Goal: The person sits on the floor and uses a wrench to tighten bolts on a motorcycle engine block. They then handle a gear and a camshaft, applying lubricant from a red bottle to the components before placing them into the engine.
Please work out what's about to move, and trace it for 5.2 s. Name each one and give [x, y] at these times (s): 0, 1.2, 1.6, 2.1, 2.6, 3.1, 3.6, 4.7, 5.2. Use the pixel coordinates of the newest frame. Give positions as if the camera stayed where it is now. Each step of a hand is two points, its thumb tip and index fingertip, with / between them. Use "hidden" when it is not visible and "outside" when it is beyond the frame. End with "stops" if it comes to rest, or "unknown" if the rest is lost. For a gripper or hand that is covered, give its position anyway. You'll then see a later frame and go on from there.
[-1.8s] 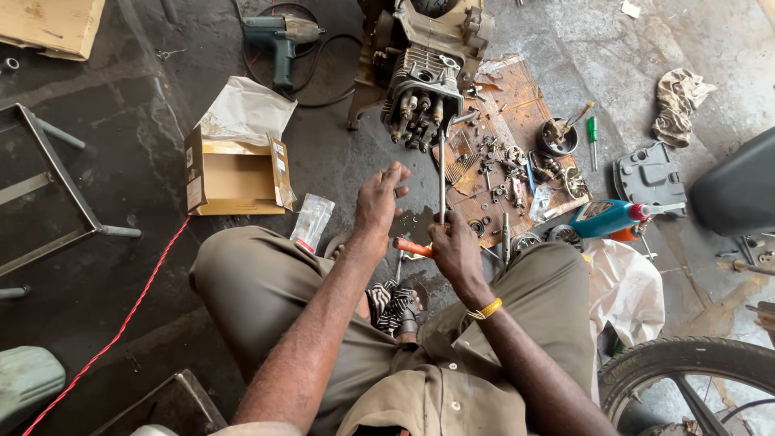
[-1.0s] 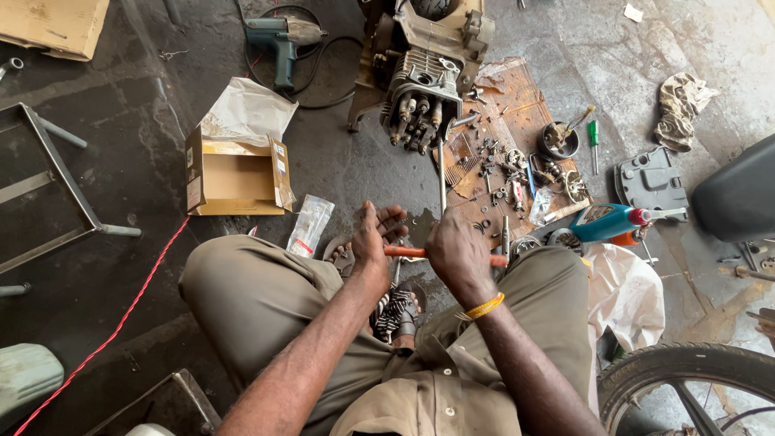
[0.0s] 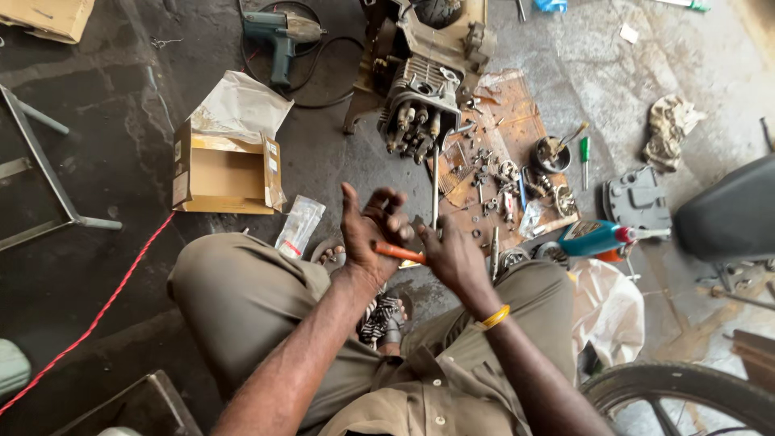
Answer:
T-handle socket wrench with orange grip: [435, 228] [404, 244] [394, 243] [393, 235] [386, 240] [381, 226] [330, 271] [468, 271] [595, 406]
left hand: [344, 189]/[385, 200] [415, 171]/[434, 196] [377, 182]/[414, 197] [374, 186]/[414, 203] [374, 178]/[415, 190] [373, 156]/[420, 163] [417, 144]/[465, 168] [485, 182]/[508, 186] [377, 168]/[383, 172]
right hand: [423, 230]/[436, 232] [465, 211]/[472, 217] [464, 208]/[481, 215] [464, 209]/[478, 222] [456, 212]/[471, 227] [462, 199]/[474, 207] [441, 214]/[434, 210] [482, 252]/[470, 258] [550, 412]/[554, 417]

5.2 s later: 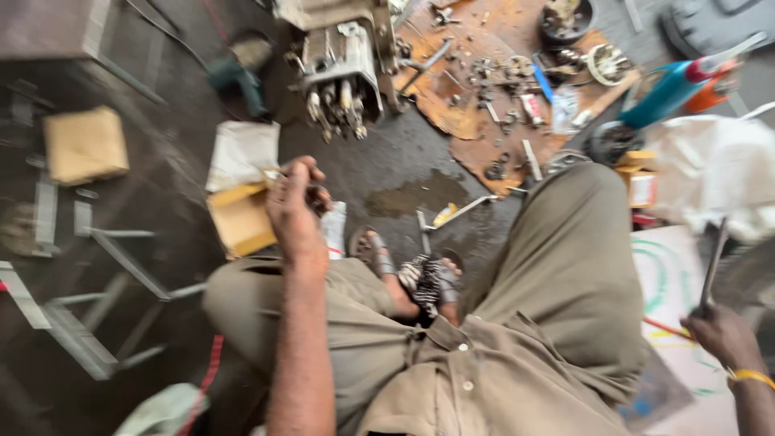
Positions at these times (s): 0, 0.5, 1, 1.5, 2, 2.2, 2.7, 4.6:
T-handle socket wrench with orange grip: [707, 297] hidden hidden hidden [661, 320] stops
left hand: [297, 163]/[309, 163] [382, 180]/[379, 166] [416, 196]/[411, 182] [398, 208]/[391, 197] [392, 206]/[387, 197] [388, 205]/[383, 194] [387, 208]/[380, 197] [410, 267]/[390, 266]
right hand: [673, 312]/[684, 316] [624, 191]/[628, 190] [388, 121]/[386, 106] [378, 148]/[393, 135] [375, 108]/[382, 109] [375, 99]/[382, 98] [373, 157]/[381, 122] [569, 107]/[574, 96]

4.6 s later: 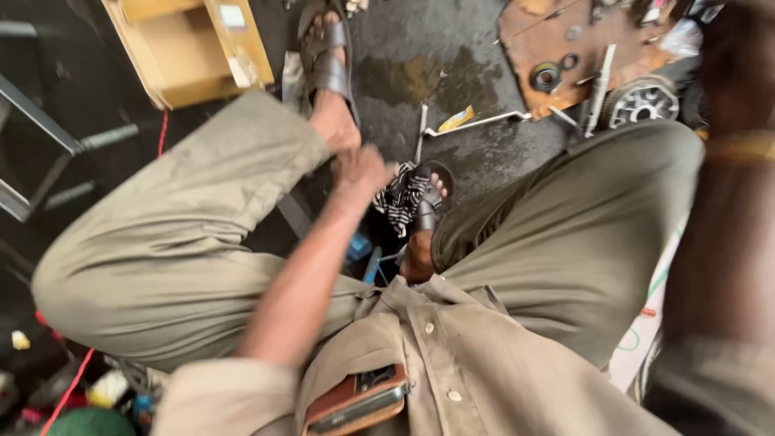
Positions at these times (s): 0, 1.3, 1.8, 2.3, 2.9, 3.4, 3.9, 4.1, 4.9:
black and white striped rag: [401, 196] [316, 367] [559, 267] [321, 260] [392, 211] [362, 257] [296, 261] [279, 254] [287, 204]
metal camshaft sprocket gear: hidden [260, 211] [267, 146] [311, 139] [198, 202] [238, 202] [278, 160] [274, 144] [269, 127]
left hand: [397, 167]/[374, 157] [140, 190]/[291, 150] [157, 128]/[315, 91] [230, 142]/[359, 108] [108, 223]/[229, 145] [107, 215]/[267, 118] [197, 139]/[316, 126] [184, 113]/[309, 109] [185, 93]/[310, 86]
right hand: [732, 16]/outside [467, 233]/[476, 134] [572, 281]/[582, 235] [359, 270]/[296, 224] [396, 227]/[398, 196] [372, 279]/[350, 193] [336, 280]/[260, 211] [338, 260]/[232, 201] [355, 218]/[278, 148]

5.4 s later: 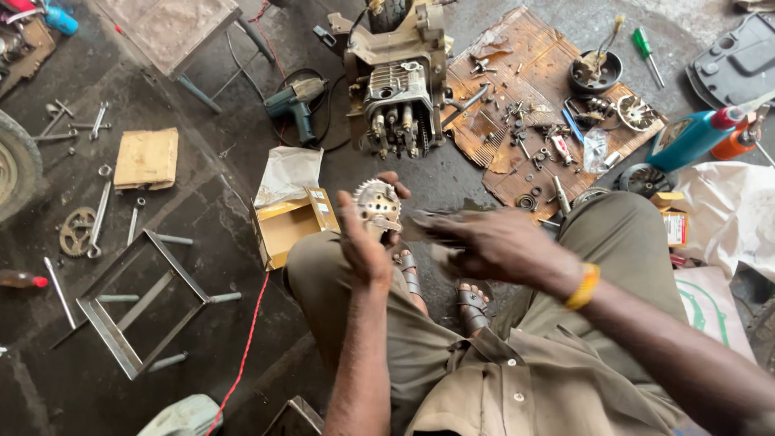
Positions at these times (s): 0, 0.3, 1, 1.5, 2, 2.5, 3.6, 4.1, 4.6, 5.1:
black and white striped rag: [444, 236] [431, 213] [439, 224] [437, 301] [438, 235] [463, 227] [438, 251] [467, 203] [446, 226] [449, 220]
metal camshaft sprocket gear: [377, 207] [388, 208] [392, 210] [379, 208] [402, 213] [406, 189] [397, 186] [392, 187] [393, 189] [405, 192]
left hand: [338, 192]/[391, 177] [338, 195]/[401, 183] [373, 184]/[375, 186] [348, 181]/[356, 178] [410, 192]/[401, 188] [403, 191]/[403, 180] [378, 197]/[394, 181] [375, 203]/[393, 192] [375, 199]/[391, 186] [385, 203]/[401, 193]
right hand: [451, 252]/[420, 204] [447, 246]/[417, 197] [441, 245]/[435, 188] [442, 311]/[423, 280] [424, 208]/[427, 209] [457, 209]/[452, 195] [445, 267]/[423, 230] [463, 219]/[455, 175] [452, 243]/[434, 197] [463, 237]/[444, 197]

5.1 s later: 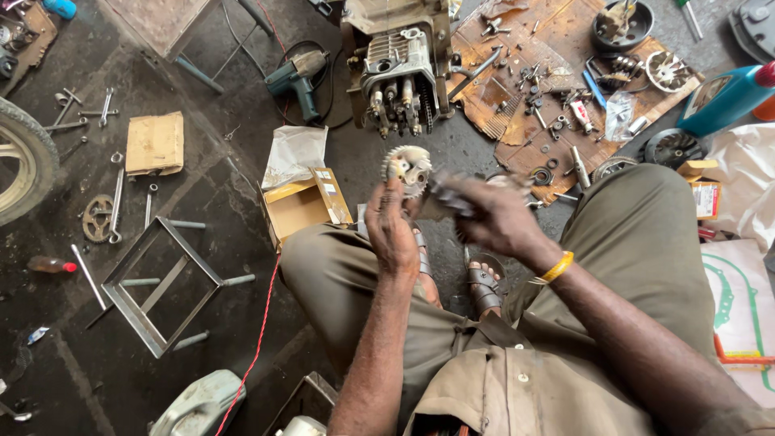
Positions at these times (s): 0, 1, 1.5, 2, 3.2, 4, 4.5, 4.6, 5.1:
black and white striped rag: [455, 199] [446, 236] [408, 211] [419, 241] [475, 256] [468, 246] [589, 216] [695, 201] [765, 319]
metal camshaft sprocket gear: [407, 171] [384, 201] [394, 206] [386, 205] [386, 204] [437, 192] [427, 192] [427, 192] [440, 184]
left hand: [386, 183]/[404, 172] [340, 178]/[384, 138] [358, 183]/[399, 144] [355, 177]/[386, 143] [352, 180]/[383, 151] [439, 212]/[430, 157] [439, 204]/[421, 158] [444, 208]/[420, 157] [416, 186]/[427, 149]
right hand: [471, 216]/[450, 174] [447, 266]/[433, 211] [413, 231]/[406, 192] [418, 267]/[392, 231] [471, 249]/[463, 218] [468, 207]/[462, 199] [617, 179]/[612, 166] [721, 169]/[724, 157] [577, 225]/[582, 207]

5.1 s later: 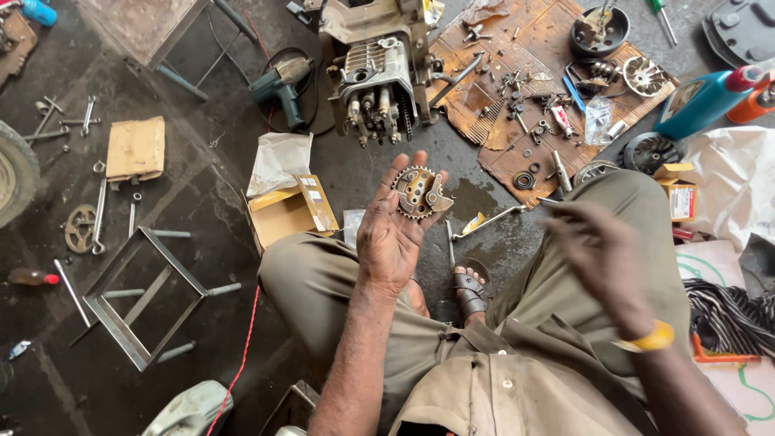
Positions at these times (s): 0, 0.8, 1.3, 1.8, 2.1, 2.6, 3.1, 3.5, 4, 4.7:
metal camshaft sprocket gear: [418, 193] [426, 198] [433, 201] [440, 209] [434, 204] [433, 202] [427, 208] [436, 211] [452, 215] [453, 196]
left hand: [394, 195]/[404, 157] [404, 206]/[409, 162] [430, 225]/[427, 168] [440, 238]/[441, 185] [431, 231]/[423, 176] [427, 224]/[413, 175] [422, 208]/[427, 200] [436, 208]/[437, 201] [450, 206]/[457, 208] [457, 185]/[459, 191]
right hand: [556, 229]/[559, 212] [460, 198]/[461, 178] [453, 208]/[454, 186] [449, 218]/[458, 183] [453, 209]/[461, 184] [459, 204]/[462, 200] [452, 202]/[455, 190] [505, 196]/[509, 187] [511, 203]/[519, 198] [498, 195]/[506, 190]

